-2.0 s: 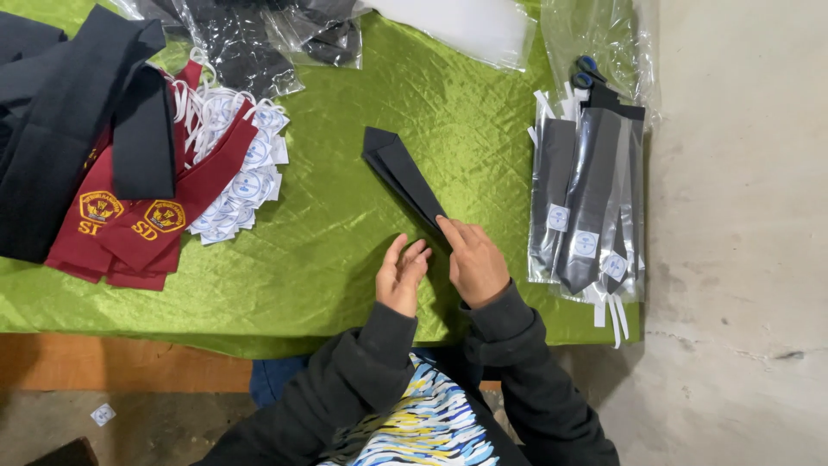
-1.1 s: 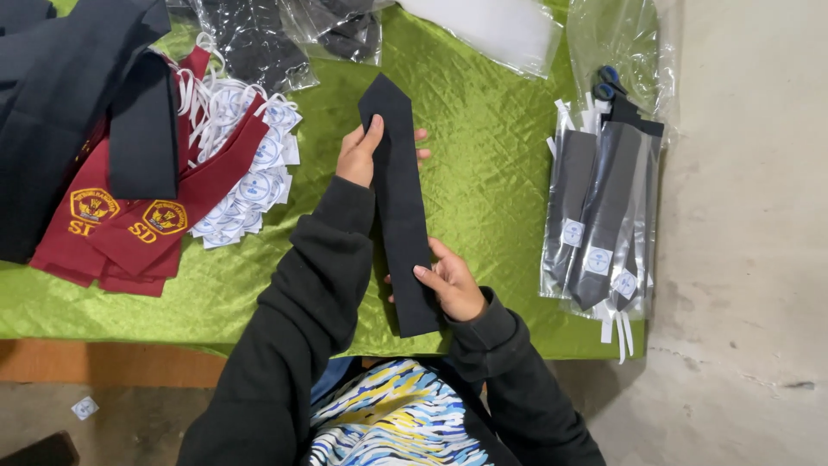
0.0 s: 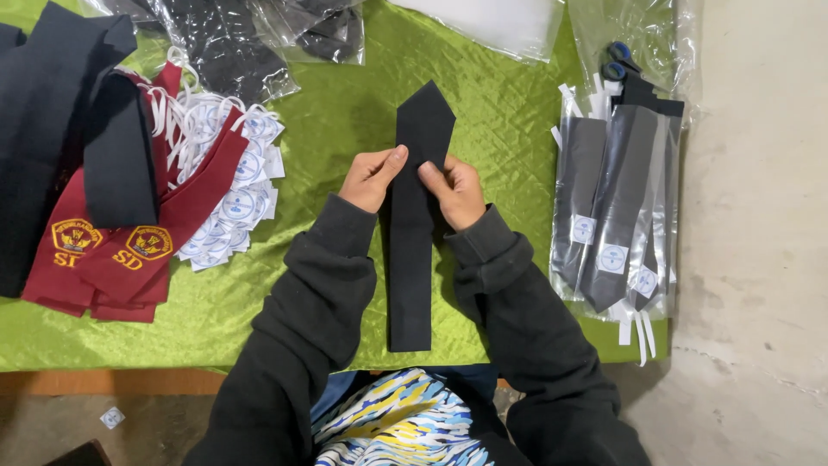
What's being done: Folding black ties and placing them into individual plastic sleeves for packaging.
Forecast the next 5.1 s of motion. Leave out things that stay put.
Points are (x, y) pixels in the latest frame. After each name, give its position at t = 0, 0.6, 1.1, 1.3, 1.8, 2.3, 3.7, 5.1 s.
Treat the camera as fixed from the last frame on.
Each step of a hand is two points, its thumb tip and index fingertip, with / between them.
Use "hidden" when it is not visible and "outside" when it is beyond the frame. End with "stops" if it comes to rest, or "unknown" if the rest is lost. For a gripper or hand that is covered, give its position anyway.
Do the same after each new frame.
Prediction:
black tie: (413, 217) (410, 220) (409, 224) (406, 225) (404, 212) (419, 189) (379, 254) (385, 251)
left hand: (397, 152)/(412, 170) (424, 170)/(431, 165) (403, 152)/(405, 184) (386, 142)/(388, 190) (384, 144)/(397, 176) (418, 225)/(418, 223) (346, 346)/(321, 317) (400, 194)/(375, 145)
right hand: (418, 159)/(414, 168) (441, 153)/(434, 191) (435, 158)/(432, 196) (433, 163)/(426, 196) (401, 202)/(405, 193) (396, 219)/(388, 180) (372, 273)/(358, 220) (428, 183)/(422, 148)

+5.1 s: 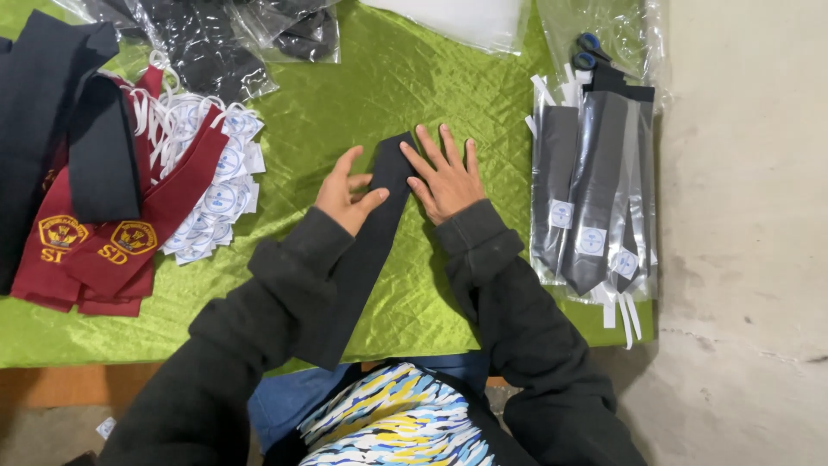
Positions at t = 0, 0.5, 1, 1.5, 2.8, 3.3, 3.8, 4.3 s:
black tie: (370, 246) (393, 235) (395, 225) stops
white square logo label: hidden hidden hidden hidden hidden (238, 156) (352, 156) (398, 156)
left hand: (383, 189)/(356, 143) (406, 168)/(389, 117) (384, 168)/(370, 104) (393, 169)/(369, 102) (235, 167)/(228, 151) (250, 137)/(227, 137) (352, 139)/(352, 139) (387, 140)/(402, 138)
right hand: (409, 178)/(402, 144) (425, 162)/(445, 117) (417, 143)/(416, 148) (416, 146)/(416, 159) (422, 142)/(432, 164) (422, 142)/(432, 163) (425, 141)/(423, 155) (424, 143)/(420, 156)

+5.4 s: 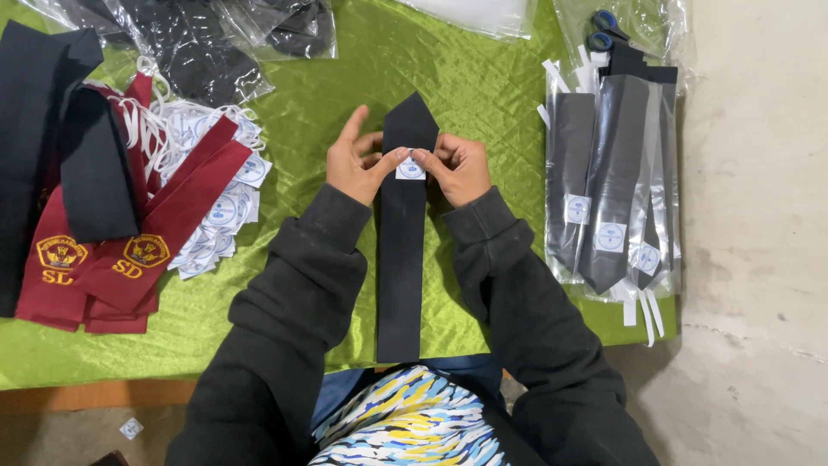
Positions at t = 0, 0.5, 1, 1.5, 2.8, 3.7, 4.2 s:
left hand: (406, 153)/(363, 107) (399, 151)/(397, 147) (392, 148)/(394, 150) (394, 149)/(396, 150) (395, 145)/(396, 145) stops

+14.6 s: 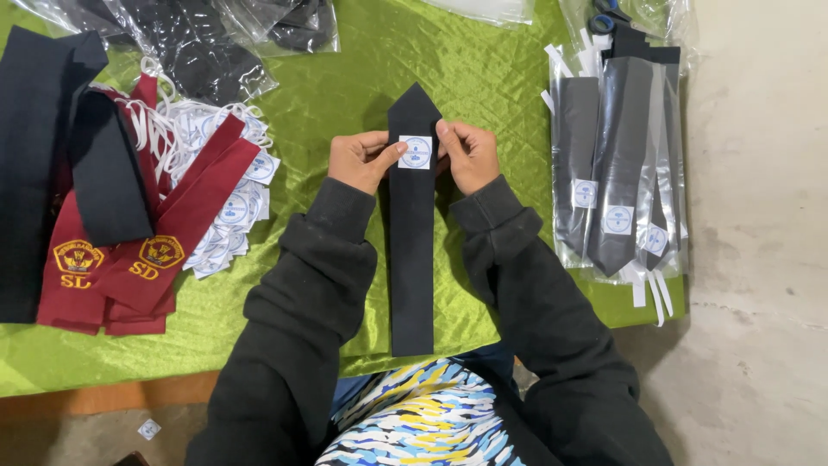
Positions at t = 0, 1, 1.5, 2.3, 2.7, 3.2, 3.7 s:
clear plastic sleeve: hidden outside outside (489, 87) (517, 147) (494, 159) (494, 159)
stack of clear plastic sleeves: (485, 9) (485, 9) outside (488, 30) (492, 76) stops
left hand: (403, 143)/(403, 136) (406, 145)/(407, 140) (404, 145)/(405, 140) (404, 141)/(403, 141) (401, 140)/(400, 145) (405, 141)/(398, 149) (403, 141)/(395, 153)
right hand: (439, 124)/(436, 151) (525, 4)/(535, 17) outside (508, 123)/(506, 135) (552, 165)/(546, 191) (574, 145)/(584, 158) (502, 108)/(532, 65)

